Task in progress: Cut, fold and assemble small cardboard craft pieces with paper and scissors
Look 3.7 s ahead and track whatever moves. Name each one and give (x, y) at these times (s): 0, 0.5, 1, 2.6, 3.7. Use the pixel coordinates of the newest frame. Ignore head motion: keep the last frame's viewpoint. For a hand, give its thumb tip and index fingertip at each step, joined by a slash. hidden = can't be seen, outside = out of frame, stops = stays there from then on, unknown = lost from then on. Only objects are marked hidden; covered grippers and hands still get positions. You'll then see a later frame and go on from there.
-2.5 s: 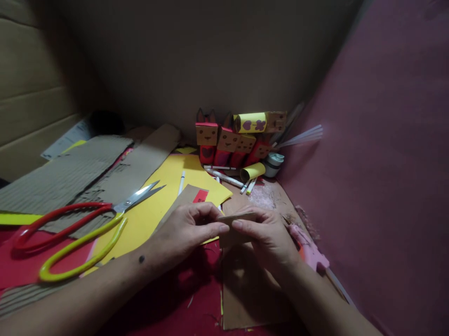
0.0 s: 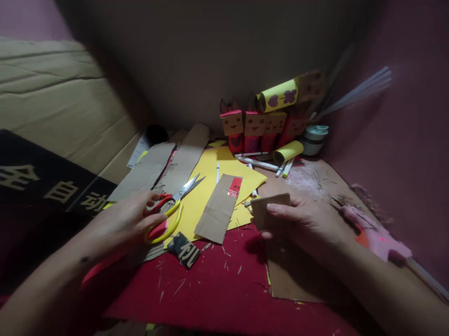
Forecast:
right hand: (265, 207)/(257, 206) (263, 214)/(252, 212) (264, 215)/(254, 213) (264, 219)/(254, 216) (262, 220)/(255, 221)

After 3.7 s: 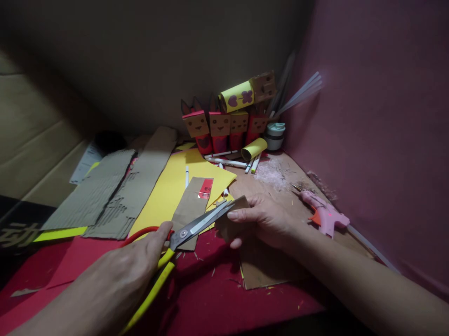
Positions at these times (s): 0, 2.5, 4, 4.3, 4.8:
scissors with red and yellow handles: (168, 246) (117, 207) hidden (129, 213) (129, 213)
small folded cardboard piece with black printed panel: (232, 217) (231, 216) (228, 217) (229, 222) (229, 208)
left hand: (151, 259)/(169, 227) (119, 215)/(118, 207) unknown
right hand: (226, 219)/(222, 221) (229, 216)/(220, 213) (232, 195)/(220, 202) (231, 197)/(216, 204) (225, 222)/(216, 215)

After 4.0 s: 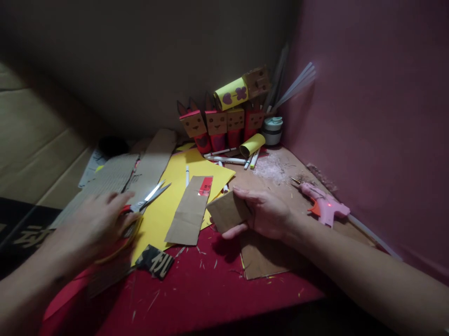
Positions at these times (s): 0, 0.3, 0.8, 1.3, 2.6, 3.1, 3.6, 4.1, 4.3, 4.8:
small folded cardboard piece with black printed panel: (227, 212) (228, 216) (228, 203) (227, 207) (228, 208) (231, 222) (232, 216) (211, 197) (212, 196) (224, 196)
right hand: (230, 190)/(219, 198) (229, 192)/(215, 199) (224, 216)/(216, 210) (225, 210)/(217, 209) (231, 190)/(216, 199) (243, 231)/(214, 198) (244, 222)/(218, 191) (239, 212)/(227, 191) (225, 210)/(224, 207) (227, 208)/(227, 184)

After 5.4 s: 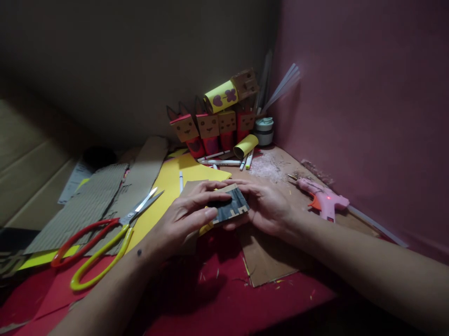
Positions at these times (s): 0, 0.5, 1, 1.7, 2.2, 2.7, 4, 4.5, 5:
small folded cardboard piece with black printed panel: (229, 204) (227, 202) (227, 202) (228, 202) (228, 193) (225, 195) (220, 201) (216, 200) (210, 207)
left hand: (221, 210)/(237, 198) (223, 201)/(223, 186) (225, 202)/(222, 184) (223, 203)/(225, 193) (228, 207)/(231, 197) (221, 205)/(226, 211) (220, 199)/(223, 203) (225, 195)/(222, 205) (218, 189)/(224, 194)
right hand: (233, 188)/(222, 183) (231, 199)/(227, 178) (232, 202)/(227, 181) (228, 185)/(219, 193) (236, 174)/(225, 176) (223, 202)/(215, 177) (232, 207)/(212, 192) (230, 214)/(216, 189) (220, 214)/(206, 188)

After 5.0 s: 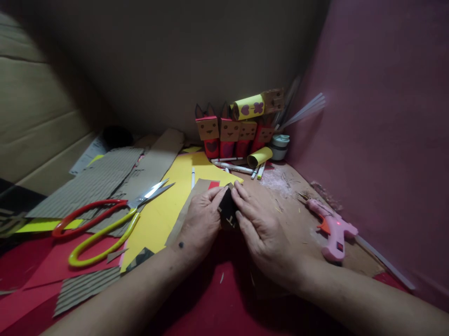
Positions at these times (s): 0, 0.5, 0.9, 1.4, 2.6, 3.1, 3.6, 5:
small folded cardboard piece with black printed panel: (228, 206) (231, 206) (236, 200) (243, 199) (225, 196) (235, 211) (247, 200) (248, 201)
left hand: (239, 191)/(243, 197) (232, 186)/(240, 189) (234, 186)/(244, 189) (239, 188)/(248, 188) (219, 186)/(225, 180) (229, 193)/(239, 187) (242, 197)/(233, 182) (231, 218)/(250, 204)
right hand: (238, 215)/(227, 187) (241, 205)/(228, 189) (240, 198)/(235, 173) (238, 201)/(227, 179) (235, 220)/(230, 196) (231, 250)/(229, 182) (234, 235)/(240, 197) (241, 212)/(231, 184)

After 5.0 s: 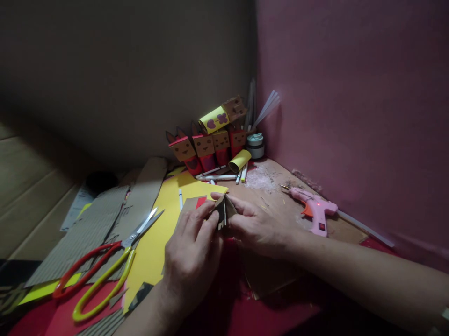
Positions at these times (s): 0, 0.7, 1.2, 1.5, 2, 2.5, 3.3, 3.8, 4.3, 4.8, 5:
small folded cardboard piece with black printed panel: (225, 213) (231, 220) (233, 225) (233, 225) (234, 224) (238, 219) (237, 213) (232, 209) (227, 212) stops
left hand: (215, 232)/(226, 215) (224, 235)/(240, 212) (224, 237)/(235, 221) (224, 238)/(235, 226) (226, 235)/(240, 217) (234, 228)/(242, 210) (234, 232)/(241, 218) (234, 235)/(245, 224) unknown
right hand: (219, 226)/(206, 201) (221, 205)/(208, 208) (223, 205)/(210, 214) (225, 209)/(211, 216) (226, 208)/(210, 210) (231, 197)/(215, 200) (237, 186)/(217, 193) (227, 204)/(219, 194) (230, 201)/(219, 186) (229, 199)/(221, 189) (231, 201)/(224, 194)

